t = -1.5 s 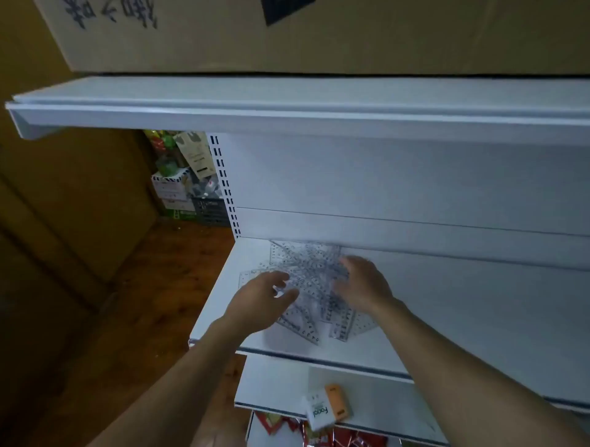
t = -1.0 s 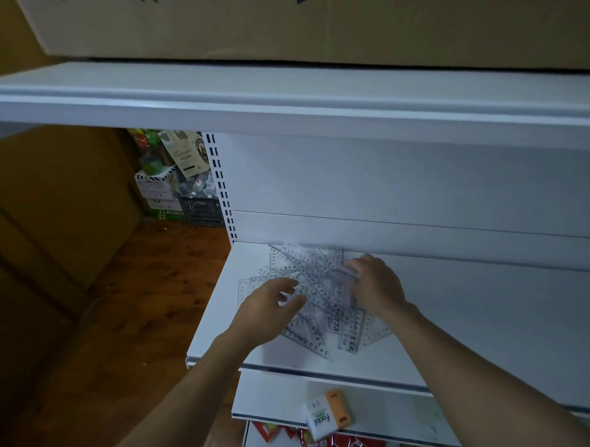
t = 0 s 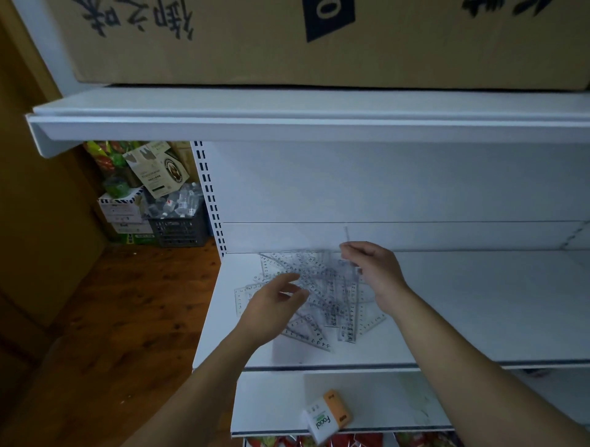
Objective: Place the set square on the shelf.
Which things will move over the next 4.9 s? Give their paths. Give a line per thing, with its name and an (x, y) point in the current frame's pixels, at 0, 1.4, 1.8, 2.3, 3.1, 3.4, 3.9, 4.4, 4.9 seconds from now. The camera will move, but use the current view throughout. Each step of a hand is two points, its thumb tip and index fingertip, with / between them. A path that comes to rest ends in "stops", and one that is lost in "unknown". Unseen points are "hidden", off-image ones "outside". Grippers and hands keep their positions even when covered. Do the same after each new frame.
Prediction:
small clear set square: (348, 249) outside outside outside outside outside stops
left hand: (306, 285)/(303, 272) outside outside outside outside outside outside outside outside
right hand: (342, 248)/(341, 244) outside outside outside outside outside outside outside outside

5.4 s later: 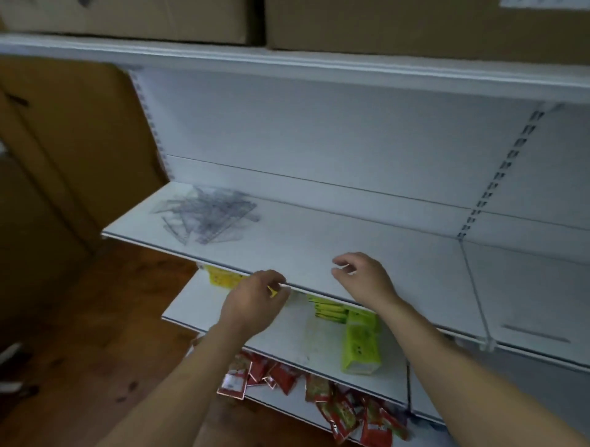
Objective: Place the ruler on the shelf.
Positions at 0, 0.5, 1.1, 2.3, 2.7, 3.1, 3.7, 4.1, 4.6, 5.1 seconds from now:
clear straight ruler: hidden hidden (186, 198) (156, 193) (225, 226) (448, 324) outside outside outside outside
left hand: (288, 285)/(286, 278) (181, 244)/(178, 237) (171, 202)/(175, 198) (155, 188)/(157, 190) (226, 215)/(234, 210) (384, 375)/(394, 366) (547, 377)/(567, 387) outside outside outside
right hand: (334, 270)/(332, 261) (226, 217)/(229, 212) (199, 209)/(213, 205) (194, 217)/(195, 213) (251, 274)/(255, 269) (408, 362)/(415, 363) outside outside outside outside

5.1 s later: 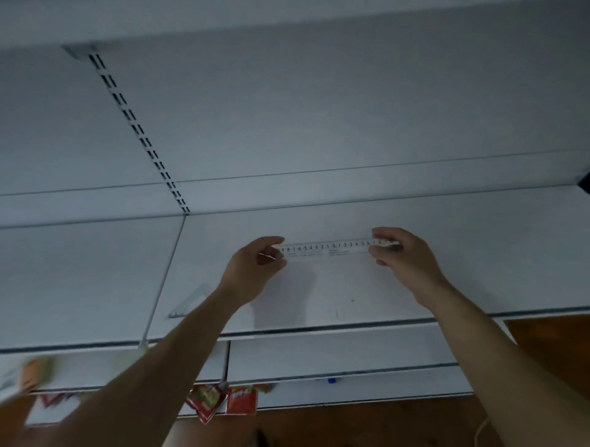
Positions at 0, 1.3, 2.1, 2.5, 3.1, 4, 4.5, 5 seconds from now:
left hand: (284, 259)/(285, 240) (279, 254)/(279, 238) (127, 312)/(124, 294) outside outside outside outside outside
right hand: (370, 247)/(371, 229) (364, 256)/(362, 240) (190, 254)/(195, 238) outside outside outside outside outside

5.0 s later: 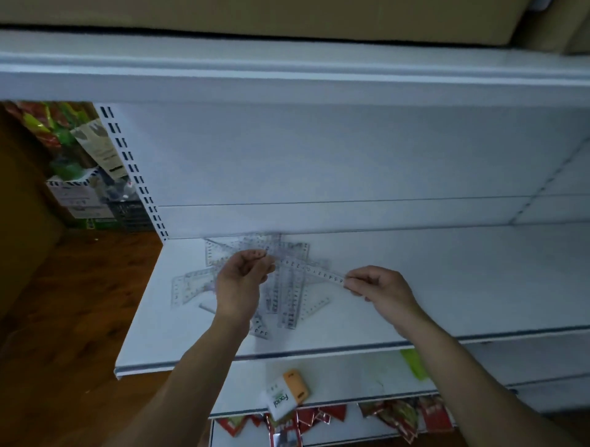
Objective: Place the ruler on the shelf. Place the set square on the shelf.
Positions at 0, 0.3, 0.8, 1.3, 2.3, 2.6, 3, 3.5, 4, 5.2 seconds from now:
clear straight ruler: (302, 266) (373, 251) (524, 270) outside outside outside outside outside outside outside
left hand: (269, 262)/(266, 258) (366, 260)/(354, 250) (588, 321)/(577, 316) outside outside outside outside outside outside outside
right hand: (345, 281)/(345, 278) (421, 289)/(421, 283) outside outside outside outside outside outside outside outside

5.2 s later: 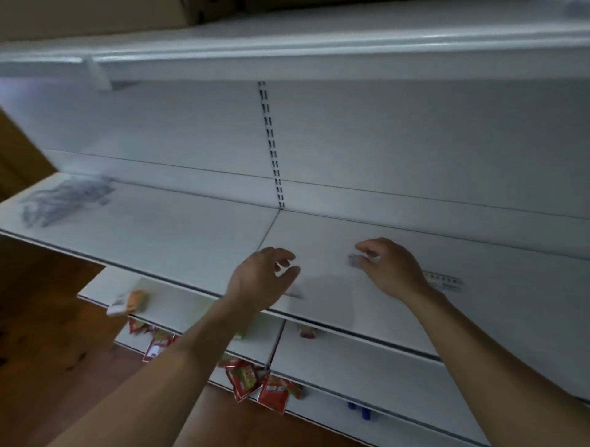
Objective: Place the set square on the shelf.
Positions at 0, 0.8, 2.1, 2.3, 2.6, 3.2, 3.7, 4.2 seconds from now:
clear straight ruler: hidden hidden (74, 183) (69, 177) (59, 166) (8, 171) (40, 181) (87, 271)
left hand: (299, 265)/(295, 256) outside (19, 192)/(31, 187) (19, 193)/(33, 189) (19, 193)/(33, 190) (3, 168)/(9, 165) (31, 180)/(39, 175) (82, 274)/(90, 270)
right hand: (355, 255)/(355, 246) (38, 251)/(52, 238) (76, 191)/(86, 180) (75, 187)/(83, 179) (65, 172)/(73, 175) (23, 177)/(27, 174) (57, 190)/(66, 193) (112, 277)/(104, 277)

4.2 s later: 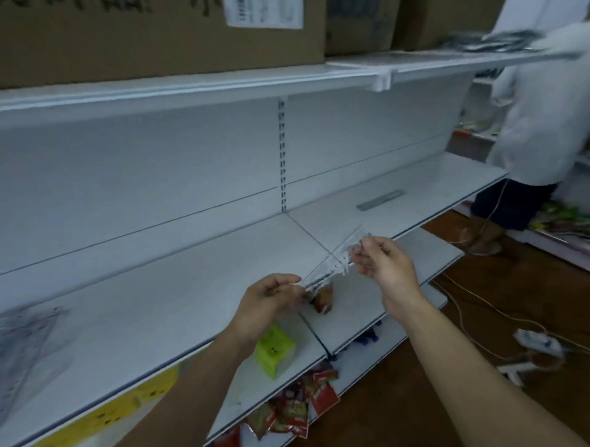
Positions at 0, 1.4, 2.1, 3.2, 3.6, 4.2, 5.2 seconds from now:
clear straight ruler: (334, 260) (411, 176) (391, 183) (386, 196) (387, 194) hidden hidden
left hand: (300, 291)/(301, 283) (388, 180)/(385, 180) (373, 197)/(367, 189) (369, 204)/(364, 201) (373, 193)/(367, 187) (357, 245)/(341, 245) outside
right hand: (364, 240)/(360, 243) (432, 176)/(433, 173) (410, 182)/(403, 175) (402, 193)/(395, 189) (395, 177)/(389, 177) (331, 215)/(319, 214) (14, 354)/(8, 348)

